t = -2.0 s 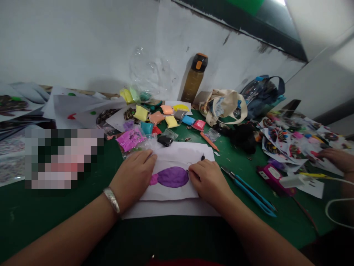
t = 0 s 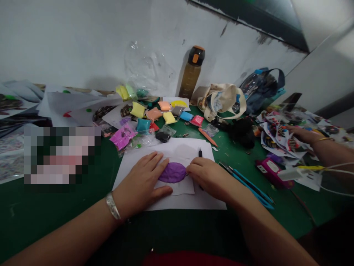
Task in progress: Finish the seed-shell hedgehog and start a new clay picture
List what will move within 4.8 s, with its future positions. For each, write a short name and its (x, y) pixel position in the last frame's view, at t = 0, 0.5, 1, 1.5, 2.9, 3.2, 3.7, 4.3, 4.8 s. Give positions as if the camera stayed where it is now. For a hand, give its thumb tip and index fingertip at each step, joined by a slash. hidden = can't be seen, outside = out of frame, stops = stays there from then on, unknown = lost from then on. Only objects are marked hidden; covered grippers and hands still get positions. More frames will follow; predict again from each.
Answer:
right hand: (191, 173)/(190, 177) (189, 169)/(185, 173) (192, 165)/(188, 168) (190, 167)/(192, 171) (189, 165)/(191, 170) (184, 162)/(186, 166) (183, 161)/(183, 165) (179, 162)/(175, 163) (174, 164)/(172, 164)

